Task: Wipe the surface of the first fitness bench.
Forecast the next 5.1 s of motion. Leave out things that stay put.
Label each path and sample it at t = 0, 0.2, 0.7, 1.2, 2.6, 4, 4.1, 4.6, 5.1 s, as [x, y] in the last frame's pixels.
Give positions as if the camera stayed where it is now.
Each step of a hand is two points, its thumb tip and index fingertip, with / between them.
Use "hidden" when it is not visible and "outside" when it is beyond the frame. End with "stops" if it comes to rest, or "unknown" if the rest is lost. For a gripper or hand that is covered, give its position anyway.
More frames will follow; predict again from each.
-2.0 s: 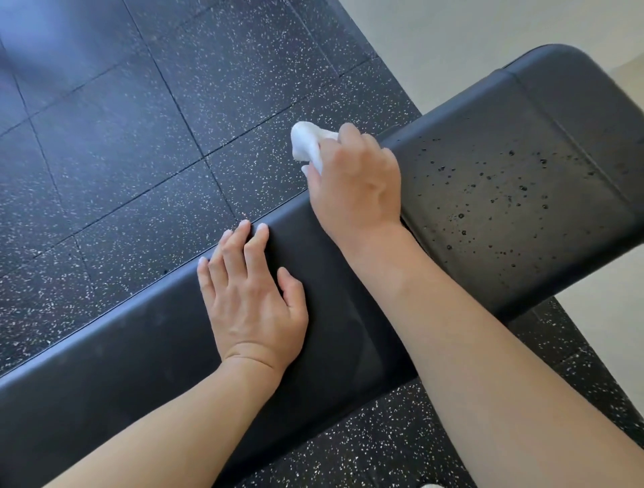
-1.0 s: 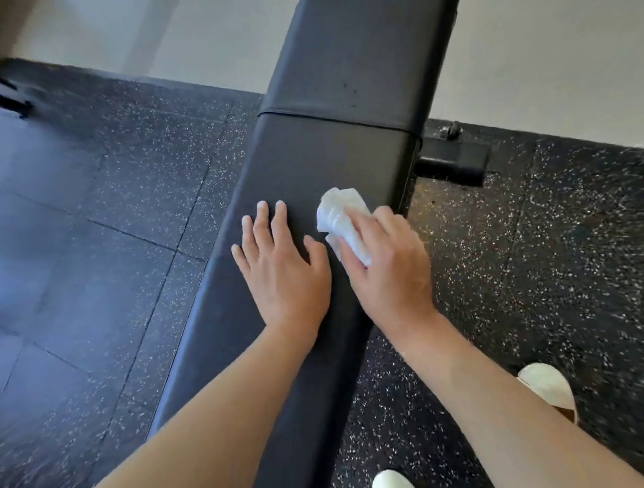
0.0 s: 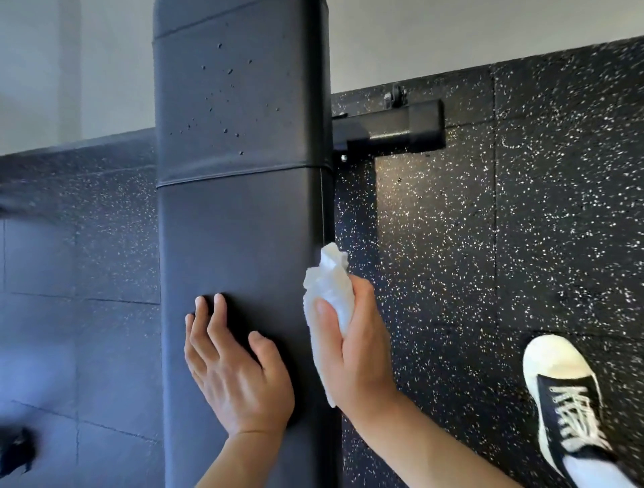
crumpled white wipe: [329, 287] [325, 187] [327, 291] [331, 238] [336, 421] outside [192, 446] outside [148, 392]
left hand: [250, 338]/[217, 301] [250, 339]/[218, 302] [251, 336]/[217, 301] [250, 336]/[217, 301] outside/[239, 460] outside outside outside outside
right hand: [322, 296]/[330, 274] [314, 198]/[330, 183] [316, 311]/[326, 288] [319, 245]/[330, 240] [326, 428]/[338, 418] outside/[203, 472] [196, 461]/[203, 423] outside/[160, 483] [141, 397]/[160, 378]

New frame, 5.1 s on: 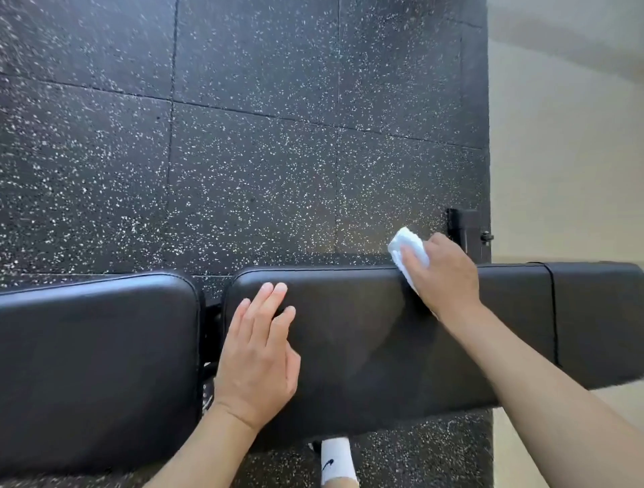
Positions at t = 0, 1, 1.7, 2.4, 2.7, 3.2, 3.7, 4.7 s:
crumpled white wipe: [408, 250] [356, 251] [393, 249] [438, 249] [353, 247] [483, 248] [388, 251] [522, 253]
left hand: [281, 340]/[288, 309] [281, 339]/[287, 306] [281, 339]/[287, 306] [331, 311]/[330, 278] [355, 291]/[340, 268] [355, 290]/[338, 263] [353, 291]/[335, 264] [476, 270]/[454, 269]
right hand: [407, 246]/[426, 270] [356, 247]/[381, 263] [394, 246]/[416, 262] [434, 245]/[451, 263] [359, 246]/[379, 264] [486, 250]/[493, 265] [394, 248]/[403, 260] [523, 259]/[533, 270]

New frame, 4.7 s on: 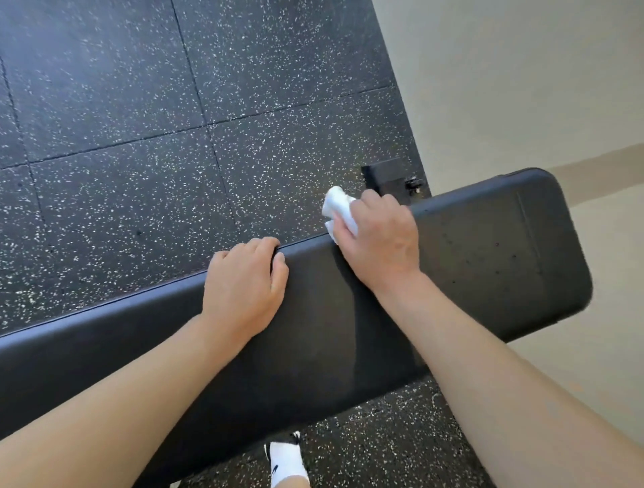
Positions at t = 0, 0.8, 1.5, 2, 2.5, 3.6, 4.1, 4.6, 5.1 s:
crumpled white wipe: [339, 210] [350, 240] [321, 250] [466, 347] [395, 195] [384, 195] [374, 184] [469, 171] [462, 211]
left hand: [274, 252]/[273, 254] [272, 239]/[269, 268] [274, 241]/[280, 252] [345, 244]/[331, 230] stops
right hand: [340, 217]/[361, 226] [346, 252]/[359, 247] [321, 273]/[332, 259] [468, 352]/[469, 359] [389, 205]/[404, 207] [385, 206]/[397, 202] [377, 199]/[387, 195] [465, 182]/[476, 187] [464, 219]/[471, 221]

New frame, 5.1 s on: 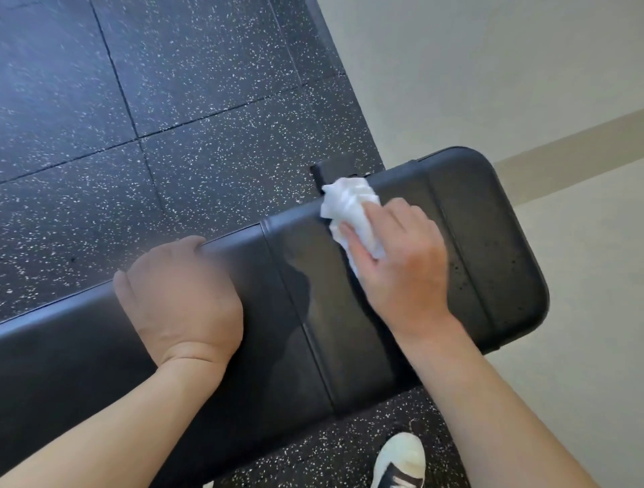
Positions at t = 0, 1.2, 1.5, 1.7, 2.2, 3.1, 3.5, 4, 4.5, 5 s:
crumpled white wipe: [351, 211] [412, 228] [394, 212] [429, 324] [322, 210] [258, 217] [341, 164] [366, 155] [288, 188] [321, 218]
right hand: [350, 222]/[368, 224] [411, 236]/[424, 247] [397, 230]/[409, 231] [429, 339]/[440, 332] [318, 229]/[335, 224] [265, 233]/[281, 221] [339, 160]/[362, 179] [365, 145]/[389, 169] [288, 189]/[319, 206] [311, 227]/[335, 237]

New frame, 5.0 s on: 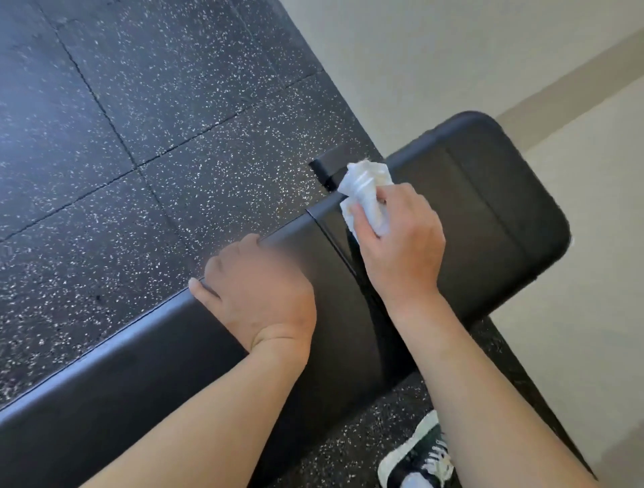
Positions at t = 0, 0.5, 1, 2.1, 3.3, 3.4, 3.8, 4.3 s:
crumpled white wipe: [365, 193] [454, 224] [519, 265] [480, 348] [522, 237] [509, 222] [516, 126] [531, 211]
left hand: [269, 260]/[254, 247] [272, 255]/[253, 240] [292, 306]/[297, 259] [437, 238]/[452, 209] [436, 240]/[442, 209] stops
right hand: [359, 202]/[379, 208] [448, 235]/[459, 249] [512, 275]/[520, 285] [467, 349]/[479, 339] [519, 243]/[524, 252] [506, 225]/[513, 240] [515, 127]/[524, 145] [529, 215]/[542, 227]

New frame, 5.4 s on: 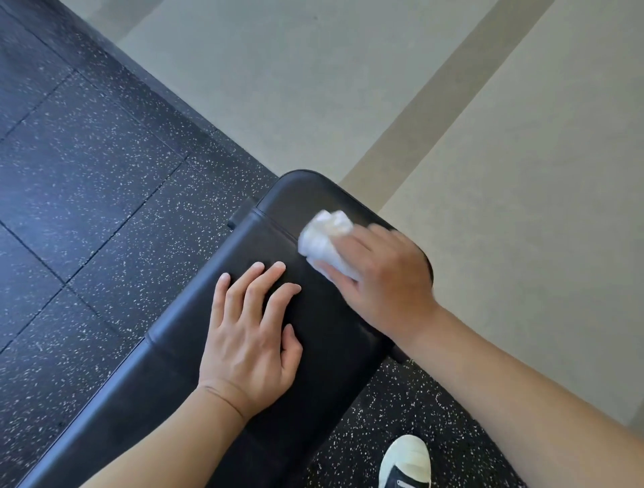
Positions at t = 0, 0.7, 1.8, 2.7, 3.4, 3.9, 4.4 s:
crumpled white wipe: [327, 241] [384, 271] [347, 220] [241, 201] [258, 179] [281, 161] [363, 185]
left hand: [286, 327]/[290, 286] [285, 326]/[288, 287] [283, 320]/[292, 289] [243, 256]/[233, 250] [243, 257]/[234, 248] [240, 253]/[243, 209] [289, 241]/[281, 190]
right hand: [327, 248]/[346, 250] [383, 278]/[402, 281] [346, 234]/[364, 234] [246, 196]/[255, 194] [265, 184]/[277, 183] [268, 155]/[280, 161] [353, 183]/[363, 204]

